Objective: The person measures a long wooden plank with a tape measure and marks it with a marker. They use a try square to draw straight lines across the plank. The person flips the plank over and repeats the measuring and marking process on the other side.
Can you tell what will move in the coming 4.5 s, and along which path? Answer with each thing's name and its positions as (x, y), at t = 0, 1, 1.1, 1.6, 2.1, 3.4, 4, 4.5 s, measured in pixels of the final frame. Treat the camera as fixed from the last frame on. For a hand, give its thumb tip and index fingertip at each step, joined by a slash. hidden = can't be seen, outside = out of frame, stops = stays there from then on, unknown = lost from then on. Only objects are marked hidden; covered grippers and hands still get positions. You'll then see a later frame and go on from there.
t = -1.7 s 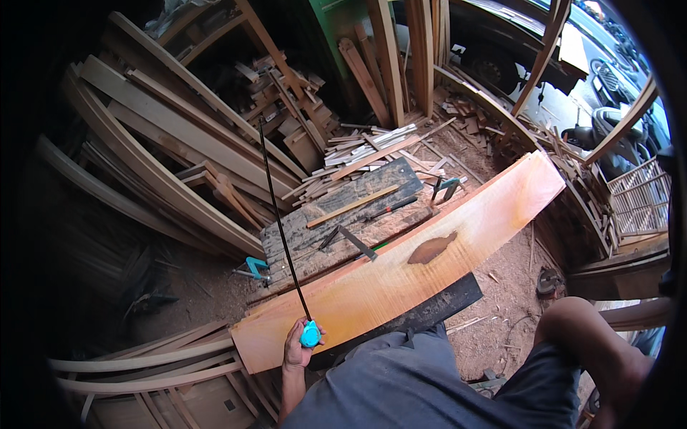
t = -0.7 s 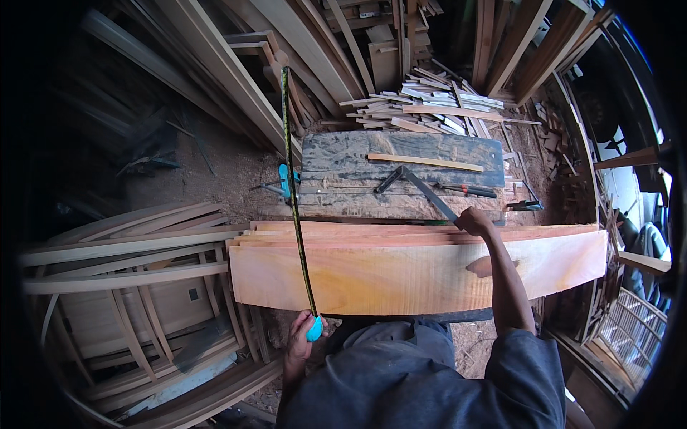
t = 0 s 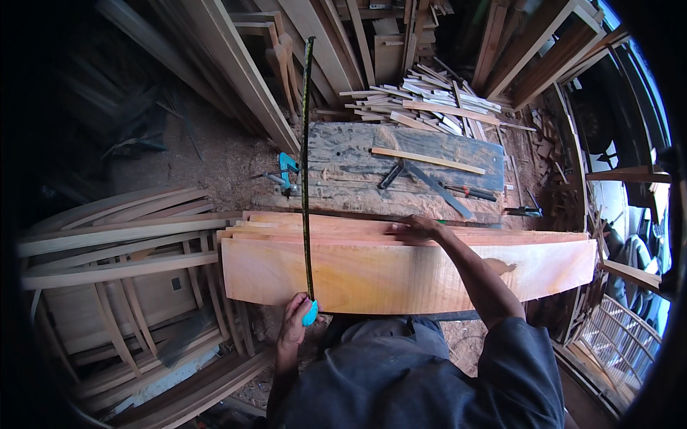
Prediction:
pink and turquoise tape measure: (309, 313) (273, 288) (291, 287) (304, 283) (298, 291) stops
stack of long wooden planks: (413, 270) (413, 270) (413, 270) (377, 266) (406, 275) (411, 288) (431, 284) (431, 284)
marker with green end: (426, 221) (426, 221) (426, 221) (426, 221) (426, 221) hidden hidden (445, 235)
left hand: (308, 300)/(314, 300) (284, 286)/(279, 287) (304, 291)/(297, 285) (237, 209)/(235, 216) (260, 218)/(259, 220) (252, 246)/(246, 244) (440, 245)/(434, 232) (445, 241)/(443, 231)
right hand: (393, 229)/(402, 232) (408, 239)/(413, 226) (375, 249)/(370, 227) (433, 281)/(422, 286) (439, 224)/(440, 233) (458, 240)/(467, 234) (449, 238)/(460, 234) (456, 237)/(457, 236)

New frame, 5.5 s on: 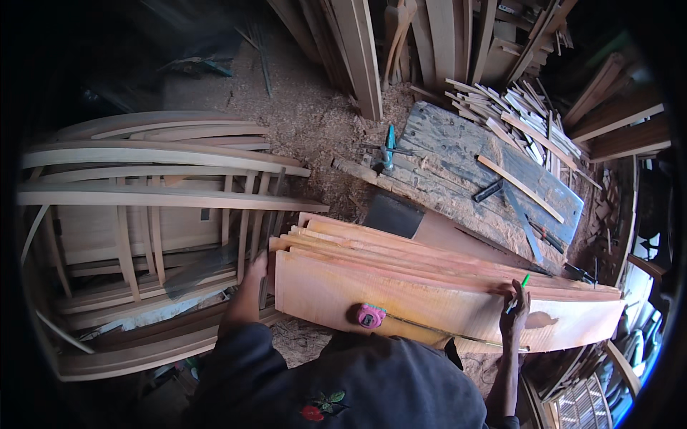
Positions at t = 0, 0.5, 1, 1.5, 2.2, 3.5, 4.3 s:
pink and turquoise tape measure: (370, 315) (370, 315) (370, 315) (377, 264) (311, 218) (306, 179) (299, 177)
stack of long wooden planks: (440, 294) (441, 292) (444, 274) (452, 259) stops
marker with green end: (517, 293) (516, 288) (524, 280) (528, 328) (498, 316) (506, 276) (534, 287)
right hand: (512, 292)/(517, 281) (508, 285)/(515, 276) (516, 273)/(524, 266) (508, 332)/(518, 327) (489, 314)/(491, 315) (497, 278)/(494, 280) (530, 285)/(524, 288)

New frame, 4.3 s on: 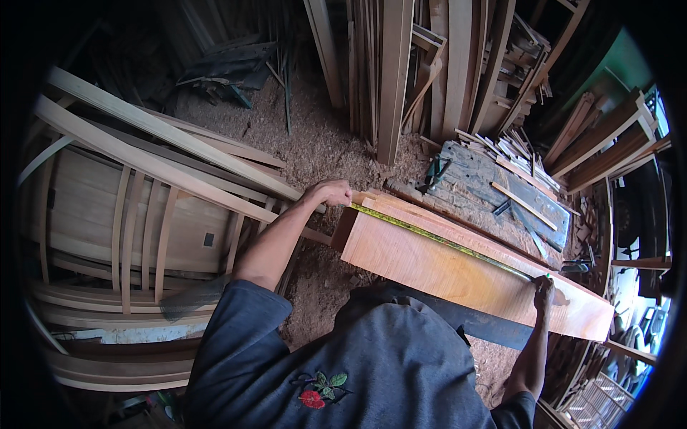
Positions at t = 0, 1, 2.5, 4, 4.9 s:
pink and turquoise tape measure: (343, 201) (354, 203) (353, 203) (364, 209) (434, 237)
marker with green end: (546, 279) (542, 283) (545, 289) (533, 336) (535, 333)
left hand: (347, 206)/(346, 203) (354, 207)/(348, 204) (344, 201)/(344, 201) (355, 209)/(351, 207) (422, 234)/(417, 227)
right hand: (543, 277)/(538, 284) (541, 287)/(541, 284) (541, 282)/(540, 282) (535, 327)/(532, 327) (535, 326)/(539, 323)

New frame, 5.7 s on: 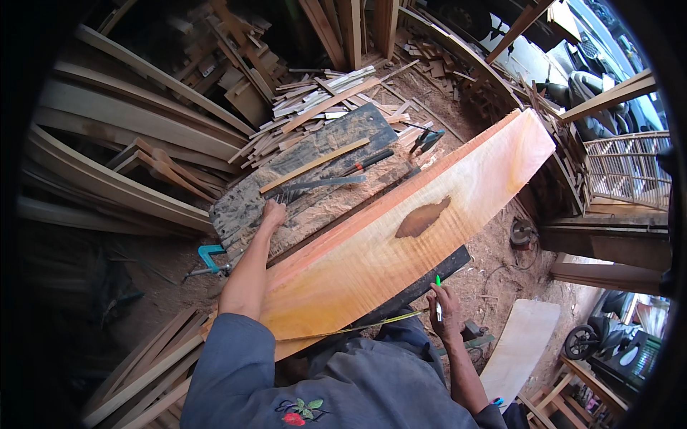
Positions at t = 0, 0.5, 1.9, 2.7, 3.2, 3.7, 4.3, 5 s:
metal try square with black handle: (311, 186) (373, 254) (387, 254) (379, 242) (361, 224) (347, 244) (453, 240) (527, 131)
marker with green end: (438, 298) (443, 312) (418, 267) (404, 259) (464, 293) (488, 274) (529, 278) (558, 174)
left hand: (282, 206)/(277, 207) (334, 236)/(330, 222) (351, 234)/(346, 221) (348, 232)/(344, 218) (314, 217)/(310, 214) (285, 247)/(286, 250) (390, 217)/(384, 206) (502, 110)/(497, 108)
right hand: (431, 298)/(434, 286) (435, 309)/(438, 300) (407, 266)/(408, 265) (396, 258)/(399, 258) (456, 289)/(456, 287) (481, 269)/(479, 268) (531, 271)/(523, 262) (553, 172)/(556, 167)

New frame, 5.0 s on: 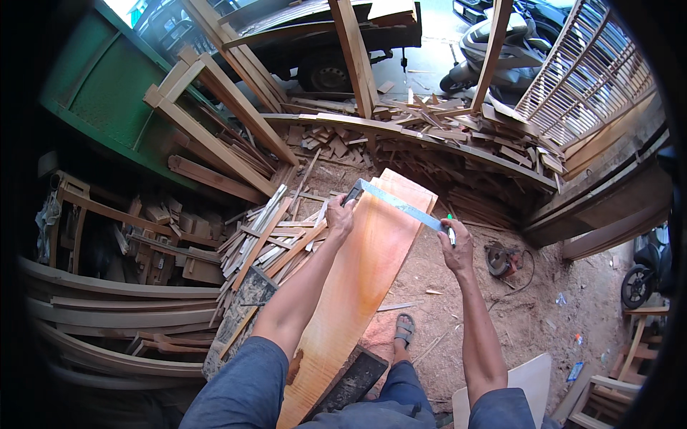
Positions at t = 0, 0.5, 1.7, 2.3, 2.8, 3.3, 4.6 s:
metal try square with black handle: (392, 202) (401, 203) (391, 197) (392, 197) (401, 200) (336, 337) (245, 361)
marker with green end: (451, 230) (472, 211) (400, 168) (409, 180) (465, 196) (467, 270) (346, 392)
left hand: (353, 201)/(350, 199) (359, 202)/(356, 198) (363, 202)/(357, 200) (362, 201)/(358, 202) (361, 201)/(355, 200) (288, 340)/(283, 332) outside
right hand: (441, 233)/(444, 222) (466, 207)/(468, 197) (391, 169)/(391, 171) (402, 181)/(403, 182) (457, 195)/(459, 196) (459, 263)/(456, 258) (347, 403)/(346, 400)

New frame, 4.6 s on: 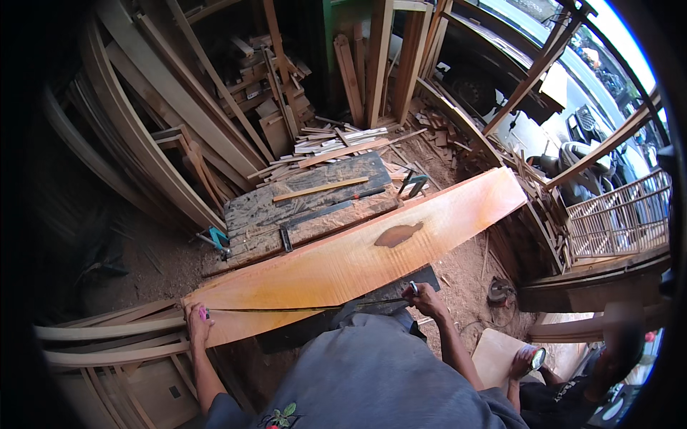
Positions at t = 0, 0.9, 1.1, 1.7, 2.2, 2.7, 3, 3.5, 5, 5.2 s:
pink and turquoise tape measure: (203, 313) (359, 268) (372, 249) (347, 260) (351, 261) (353, 257) (360, 251) (360, 250) (363, 252) (353, 256)
marker with green end: (413, 287) (444, 235) (446, 223) (454, 202) (456, 200) (456, 201) (463, 201) (460, 203) (406, 216) (428, 225)
left hand: (214, 325)/(201, 306) (349, 270)/(340, 273) (362, 254)/(349, 256) (344, 262)/(327, 265) (344, 264)/(330, 264) (346, 262)/(332, 263) (353, 257)/(339, 258) (356, 257)/(339, 254) (359, 258)/(343, 256) (352, 263)/(339, 264)
right hand: (407, 299)/(404, 297) (436, 228)/(432, 235) (439, 216)/(436, 223) (447, 205)/(449, 210) (450, 204)/(451, 209) (451, 207)/(451, 211) (453, 204)/(455, 211) (463, 186)/(449, 201) (394, 220)/(391, 218) (417, 225)/(416, 218)

